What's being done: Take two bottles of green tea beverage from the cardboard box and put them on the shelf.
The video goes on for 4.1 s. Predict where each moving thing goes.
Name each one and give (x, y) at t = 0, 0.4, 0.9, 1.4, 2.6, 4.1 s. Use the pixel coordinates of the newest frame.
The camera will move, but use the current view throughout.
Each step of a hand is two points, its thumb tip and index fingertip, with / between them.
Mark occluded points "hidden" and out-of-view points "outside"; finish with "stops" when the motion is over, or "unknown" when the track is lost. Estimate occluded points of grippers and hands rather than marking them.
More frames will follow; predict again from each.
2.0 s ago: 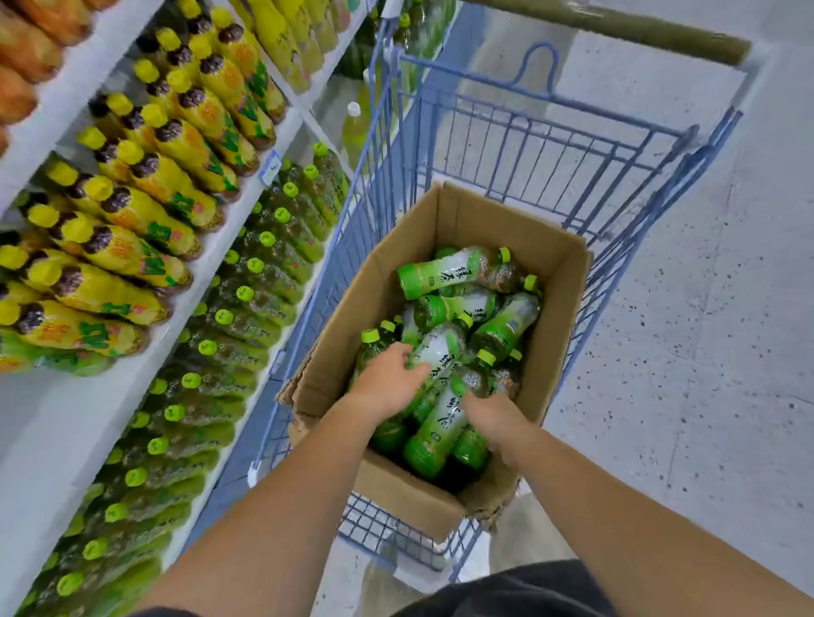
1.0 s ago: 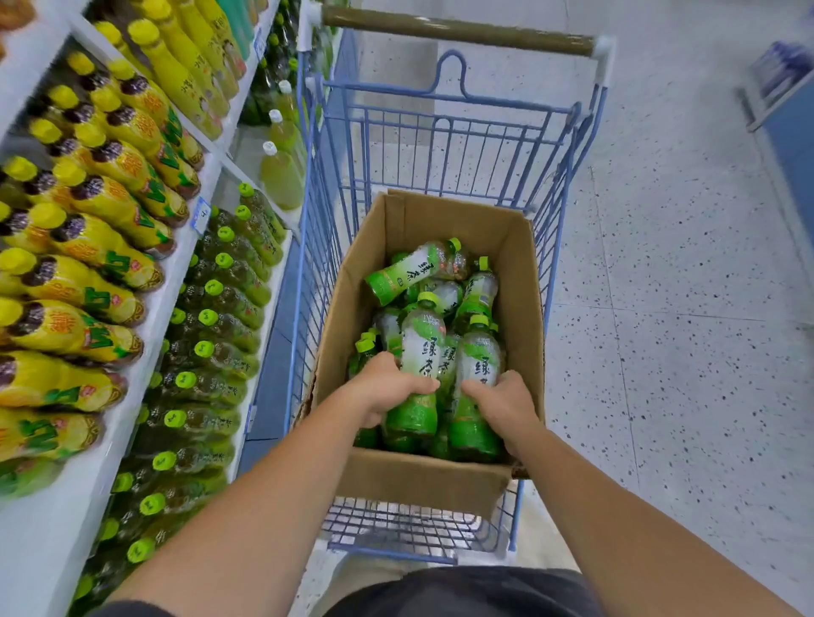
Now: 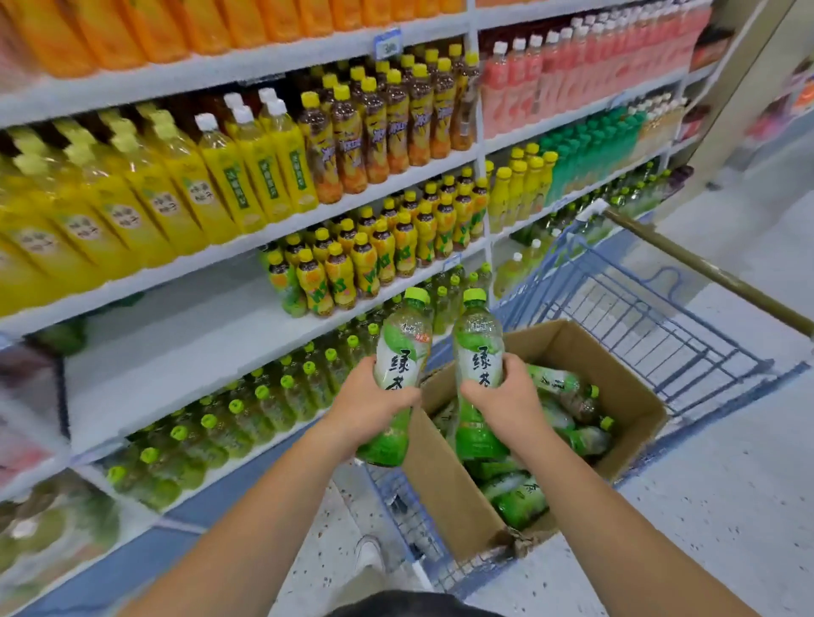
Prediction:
green tea bottle: (398, 375) (244, 405) (24, 425) (8, 400) (104, 375) (83, 307)
green tea bottle: (478, 374) (346, 368) (148, 376) (104, 359) (159, 358) (115, 293)
left hand: (423, 390)/(403, 367) (280, 416)/(251, 398) (72, 426)/(42, 416) (50, 404)/(25, 397) (147, 390)/(119, 379) (107, 325)/(101, 328)
right hand: (462, 385)/(479, 364) (330, 383)/(346, 351) (132, 396)/(154, 359) (103, 377)/(118, 340) (162, 383)/(159, 352) (128, 317)/(129, 298)

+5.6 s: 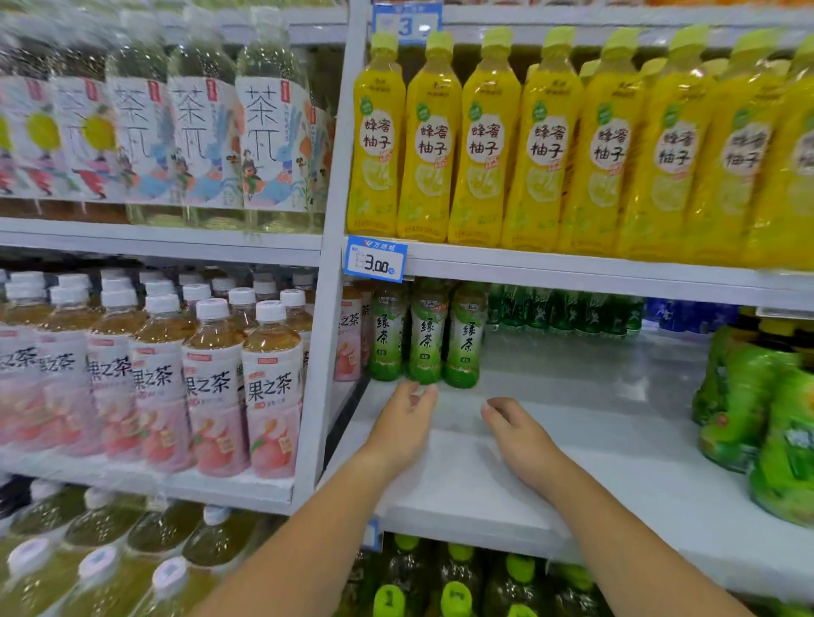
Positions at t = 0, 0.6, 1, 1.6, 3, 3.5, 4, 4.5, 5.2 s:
left hand: (433, 384)/(421, 376) (479, 459)/(466, 459) (635, 497)/(581, 525) unknown
right hand: (486, 403)/(487, 399) (581, 491)/(565, 485) outside unknown

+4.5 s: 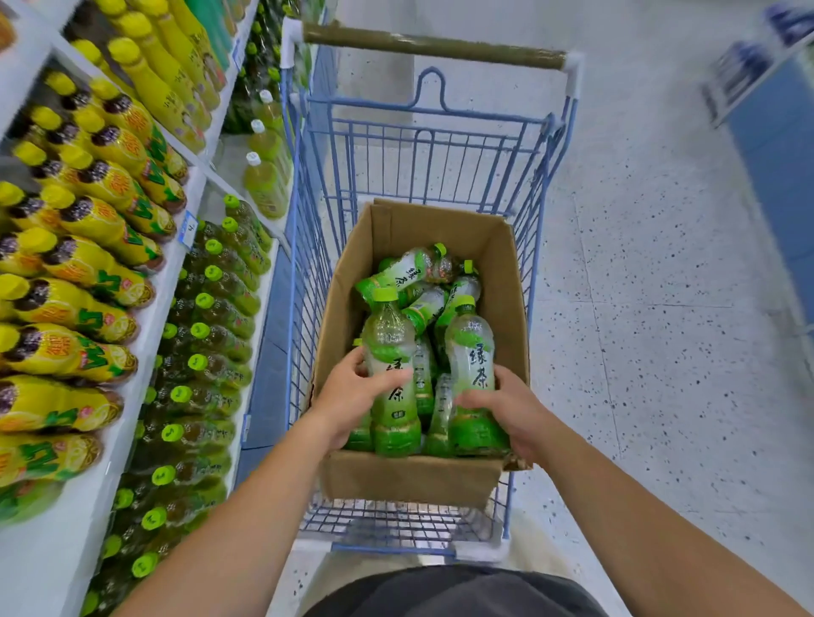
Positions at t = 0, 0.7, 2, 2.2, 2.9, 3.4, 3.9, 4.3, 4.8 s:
green tea bottle: (390, 371) (402, 520) outside outside outside outside outside outside outside
green tea bottle: (472, 375) (491, 424) outside outside outside outside outside outside outside
left hand: (412, 375)/(396, 353) (450, 493)/(394, 452) outside outside outside outside outside outside outside
right hand: (455, 406)/(460, 381) (471, 460)/(461, 403) outside outside outside outside outside outside outside

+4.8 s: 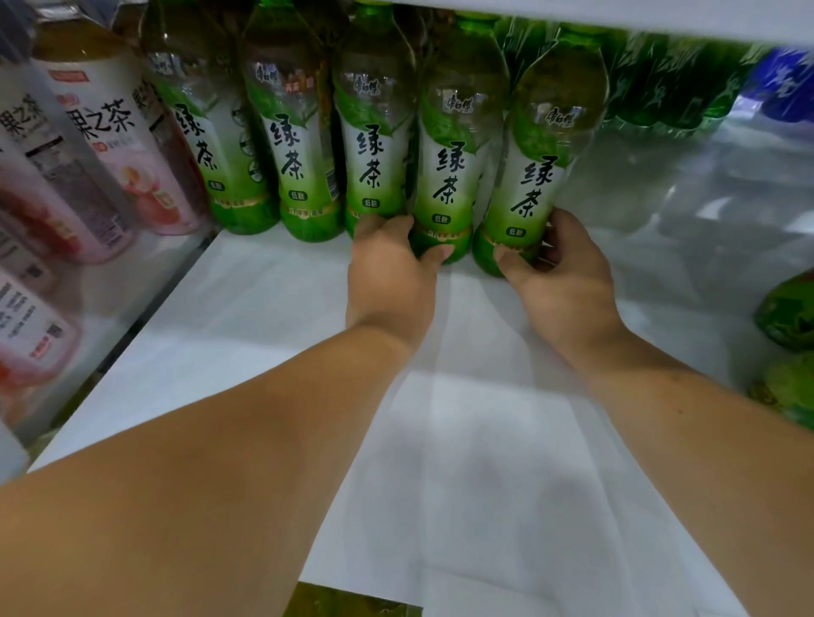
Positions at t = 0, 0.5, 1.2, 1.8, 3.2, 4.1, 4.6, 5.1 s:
green tea bottle: (454, 146) (451, 149) (450, 227) stops
green tea bottle: (539, 159) (533, 161) (536, 194) stops
left hand: (441, 245)/(419, 249) (446, 243)/(419, 254) (426, 238)/(404, 240) (452, 505)/(431, 439) unknown
right hand: (498, 248)/(522, 215) (495, 246)/(516, 216) (504, 260)/(522, 252) (612, 524)/(600, 463) unknown

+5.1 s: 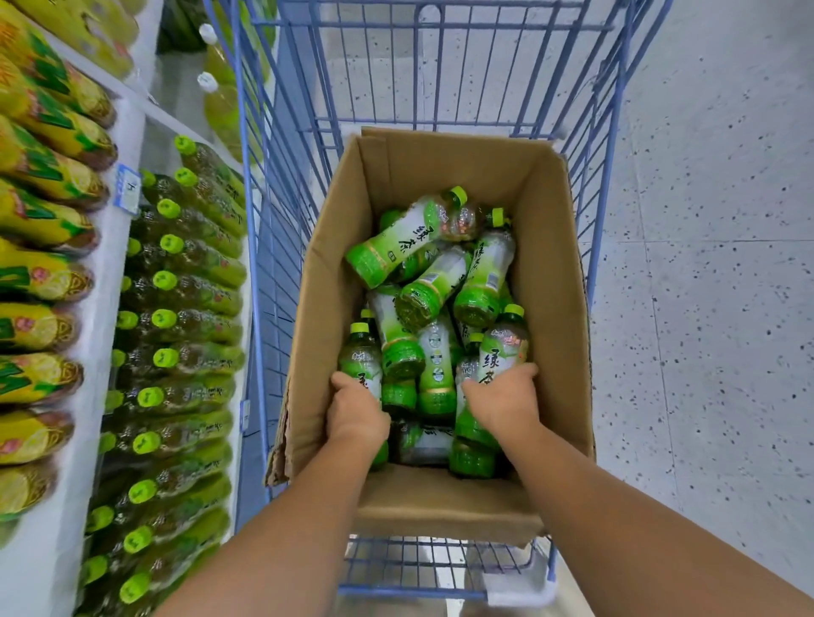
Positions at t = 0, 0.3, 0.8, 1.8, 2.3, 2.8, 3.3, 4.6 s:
green tea bottle: (364, 387) (368, 399) (370, 398) outside outside outside outside outside
green tea bottle: (495, 374) (495, 385) (470, 402) (233, 603) outside outside outside outside
left hand: (382, 417)/(348, 389) (397, 406)/(369, 404) (396, 424)/(373, 394) outside outside outside outside outside
right hand: (466, 379)/(518, 373) (460, 397)/(486, 390) (440, 421)/(456, 399) (218, 586)/(251, 498) outside outside outside outside

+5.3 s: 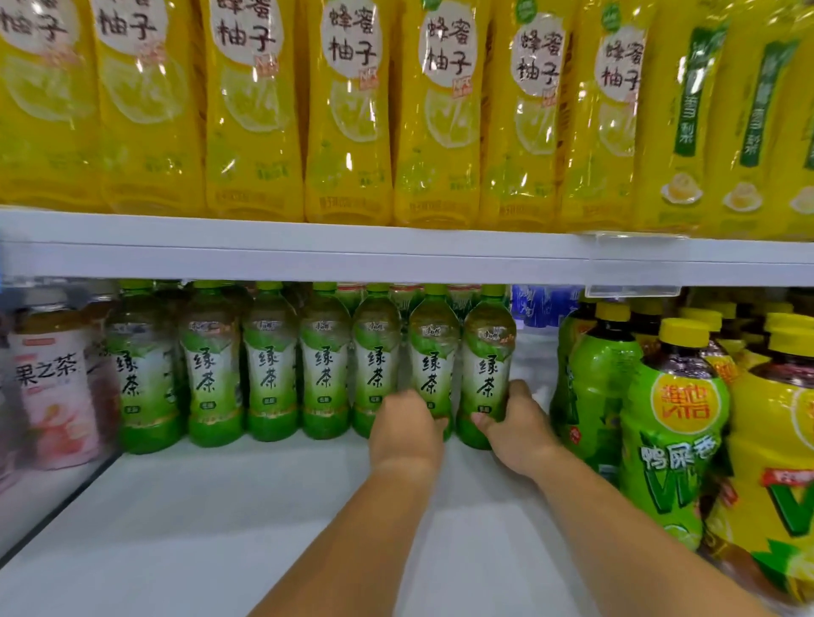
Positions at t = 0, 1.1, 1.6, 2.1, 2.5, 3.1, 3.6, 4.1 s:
left hand: (442, 414)/(417, 407) (445, 404)/(411, 398) (458, 430)/(438, 433) (448, 500)/(419, 450) outside/(460, 595) unknown
right hand: (475, 413)/(493, 397) (472, 402)/(479, 389) (481, 400)/(492, 401) (509, 467)/(510, 464) (605, 612)/(583, 583) unknown

